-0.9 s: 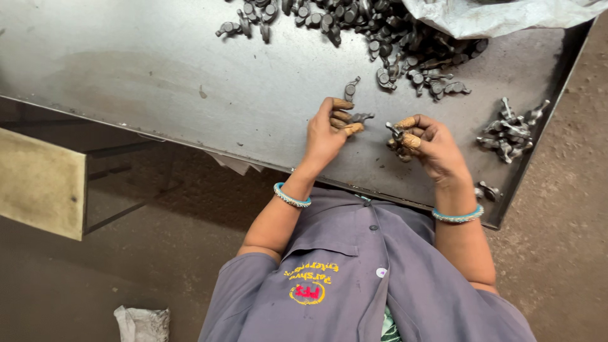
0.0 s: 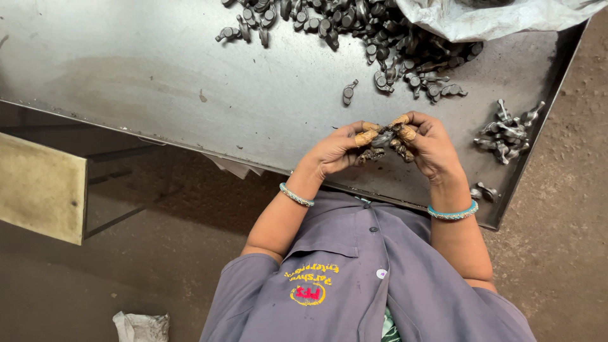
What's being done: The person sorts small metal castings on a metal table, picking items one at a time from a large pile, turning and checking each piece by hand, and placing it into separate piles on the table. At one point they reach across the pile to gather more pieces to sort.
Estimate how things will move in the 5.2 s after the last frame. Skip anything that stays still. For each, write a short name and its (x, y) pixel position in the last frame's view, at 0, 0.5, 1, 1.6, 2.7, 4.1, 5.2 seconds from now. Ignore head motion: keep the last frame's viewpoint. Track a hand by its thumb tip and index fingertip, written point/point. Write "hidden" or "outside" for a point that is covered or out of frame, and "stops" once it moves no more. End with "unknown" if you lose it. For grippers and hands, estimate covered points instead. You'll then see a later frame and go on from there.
cluster of dark metal castings: (251, 20) (251, 20) (268, 29) (284, 37) (271, 98) (318, 87) (318, 87)
handful of small metal castings: hidden hidden hidden hidden (407, 127) (404, 154) (412, 136)
left hand: (372, 133)/(382, 127) (369, 106)/(354, 73) unknown
right hand: (400, 128)/(396, 126) (436, 81)/(452, 64) (383, 106)/(386, 65) (389, 95)/(386, 58) (407, 140)/(406, 121) (414, 154)/(411, 144) (416, 140)/(421, 124)

